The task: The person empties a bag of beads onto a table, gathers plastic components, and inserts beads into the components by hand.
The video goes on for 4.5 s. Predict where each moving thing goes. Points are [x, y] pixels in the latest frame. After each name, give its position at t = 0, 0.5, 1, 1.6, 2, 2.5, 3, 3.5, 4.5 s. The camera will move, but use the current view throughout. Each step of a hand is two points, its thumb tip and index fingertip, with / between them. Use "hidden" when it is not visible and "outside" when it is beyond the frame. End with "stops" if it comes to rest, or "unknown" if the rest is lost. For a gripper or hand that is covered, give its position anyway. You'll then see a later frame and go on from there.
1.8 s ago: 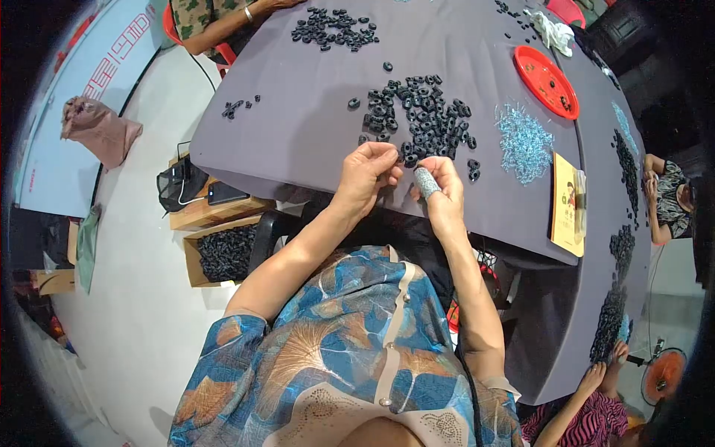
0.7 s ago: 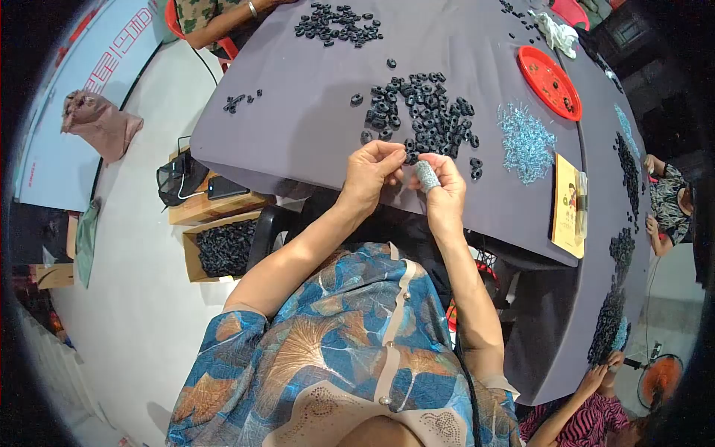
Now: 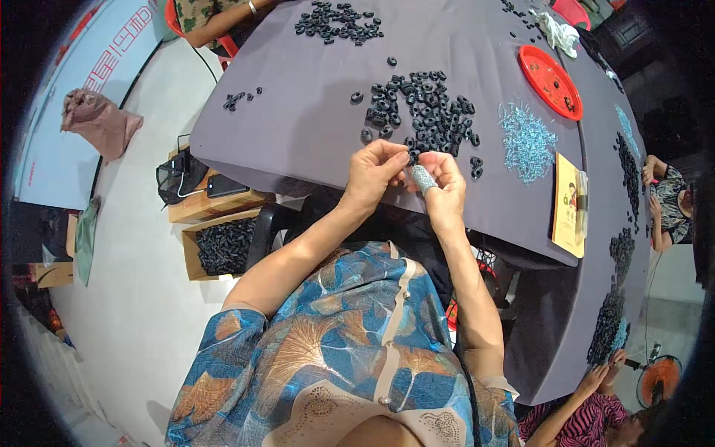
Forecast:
right hand: [418, 171]/[419, 157] [417, 175]/[418, 160] [417, 175]/[418, 160] [417, 176]/[418, 162] [416, 181]/[417, 165] [421, 182]/[417, 164] [415, 174]/[410, 164] [420, 177]/[409, 175] [425, 184]/[411, 175]

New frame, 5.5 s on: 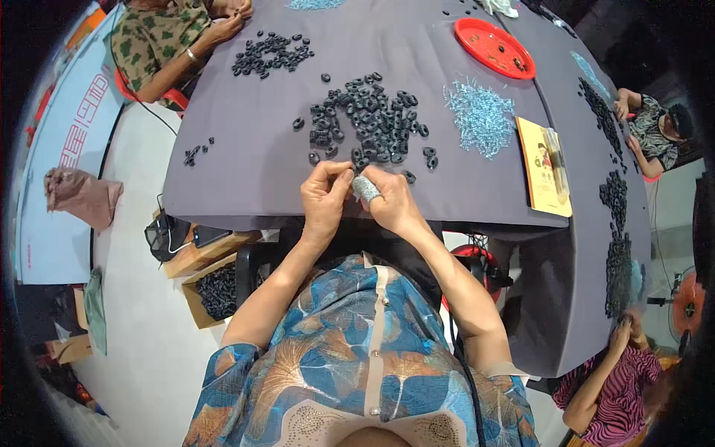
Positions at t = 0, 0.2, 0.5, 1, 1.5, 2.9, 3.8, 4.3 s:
black oval plastic component: [356, 172] [357, 172] [352, 167] [360, 178] [363, 179] [190, 169] hidden hidden
left hand: [352, 172]/[351, 166] [350, 173]/[351, 166] [346, 165]/[346, 159] [353, 170]/[357, 161] [356, 170]/[359, 163] [179, 156]/[188, 149] [176, 251]/[179, 250] [286, 176]/[289, 173]
right hand: [372, 186]/[363, 188] [365, 187]/[362, 188] [362, 185]/[363, 177] [358, 190]/[358, 169] [364, 187]/[364, 171] [381, 175]/[372, 166] [377, 176]/[370, 169] [422, 155]/[420, 145]

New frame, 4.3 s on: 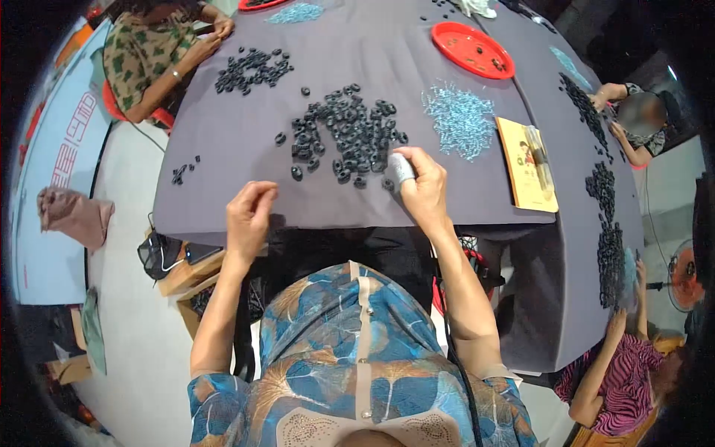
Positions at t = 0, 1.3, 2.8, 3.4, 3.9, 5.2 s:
left hand: [270, 191]/[272, 188] [336, 173]/[339, 170] [353, 185]/[356, 196] [363, 137]/[361, 117] [334, 138]/[334, 130] [331, 172]/[334, 160]
right hand: [401, 163]/[398, 153] [427, 102]/[429, 97] [376, 207]/[364, 192] [409, 170]/[412, 168] [406, 173]/[409, 171] [397, 179]/[399, 173]

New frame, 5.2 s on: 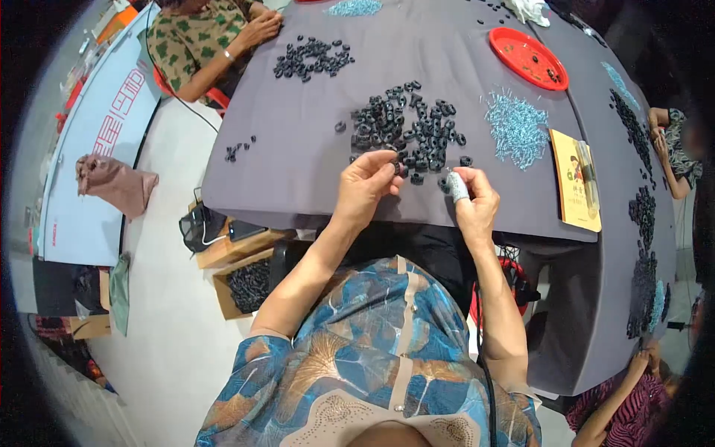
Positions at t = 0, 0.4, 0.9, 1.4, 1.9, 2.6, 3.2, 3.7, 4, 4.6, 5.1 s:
black oval plastic component: [398, 168] [401, 175] [411, 185] [411, 189] [381, 166] [383, 167] [389, 168] [394, 172] [400, 174] [403, 177] [405, 179]
left hand: [391, 165]/[394, 154] [394, 173]/[395, 166] [404, 183]/[404, 178] [406, 186]/[405, 182] [371, 163]/[376, 157] [375, 164]/[378, 161] [379, 165]/[381, 161] [386, 168]/[388, 164] [392, 170]/[393, 166] [397, 175]/[398, 171] [400, 181]/[403, 174]
right hand: [454, 179]/[456, 174] [425, 196]/[426, 187] [424, 199]/[421, 191] [418, 197]/[423, 196] [429, 154]/[423, 146] [406, 104]/[397, 102] [422, 175]/[417, 166] [412, 185]/[409, 174] [410, 190]/[405, 174] [412, 191]/[410, 177] [411, 192]/[413, 180]

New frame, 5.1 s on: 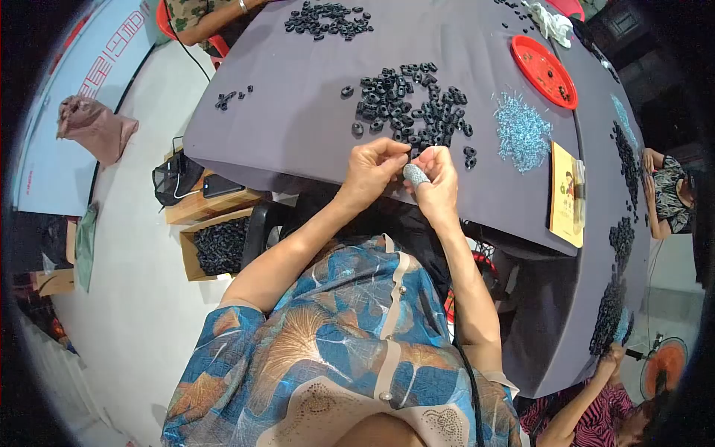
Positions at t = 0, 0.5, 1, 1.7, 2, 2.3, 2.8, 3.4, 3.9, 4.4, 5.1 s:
black oval plastic component: [410, 156] [407, 160] [404, 163] [402, 162] [378, 143] hidden hidden hidden hidden hidden [314, 121]
left hand: [405, 158]/[409, 151] [402, 154]/[404, 141] [404, 157]/[404, 143] [402, 154]/[405, 152] [380, 133]/[386, 132] [315, 107]/[316, 99] [321, 112]/[318, 108] [323, 113]/[316, 109] [320, 113]/[314, 108] [325, 114]/[315, 107] [447, 161]/[453, 158]
right hand: [413, 171]/[418, 159] [401, 173]/[406, 146] [402, 172]/[404, 151] [445, 163]/[449, 152] [471, 163]/[475, 156] [473, 163]/[481, 156] [473, 163]/[480, 158] [503, 100]/[505, 99] [491, 101]/[494, 97] [489, 148]/[492, 146] [489, 161]/[490, 148]

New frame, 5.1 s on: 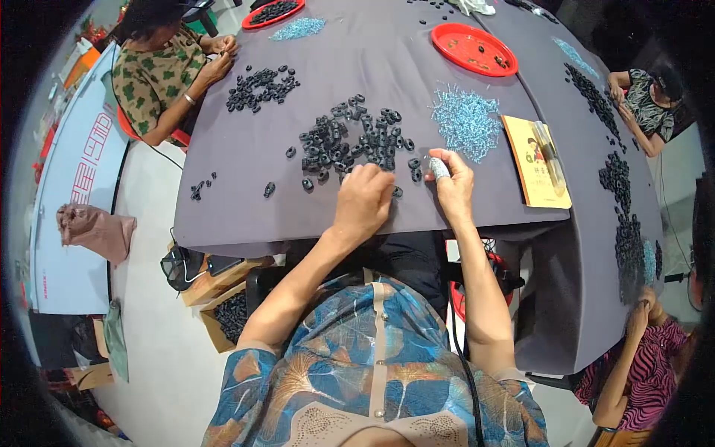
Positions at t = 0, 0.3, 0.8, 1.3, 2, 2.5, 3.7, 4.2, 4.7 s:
black oval plastic component: hidden hidden hidden hidden hidden hidden [375, 183] [336, 191] [333, 188]
left hand: [387, 185]/[391, 180] [409, 161]/[409, 153] [417, 157]/[418, 161] [414, 175]/[422, 168] [400, 163]/[408, 153] [410, 158]/[416, 147] [371, 181]/[381, 177] [326, 187]/[338, 183] [322, 186]/[332, 181]
right hand: [435, 166]/[431, 153] [425, 163]/[425, 153] [422, 168]/[420, 156] [442, 155]/[444, 157] [441, 154]/[442, 160] [438, 158]/[438, 161] [396, 190]/[387, 175] [364, 211]/[342, 183] [371, 122]/[362, 114]

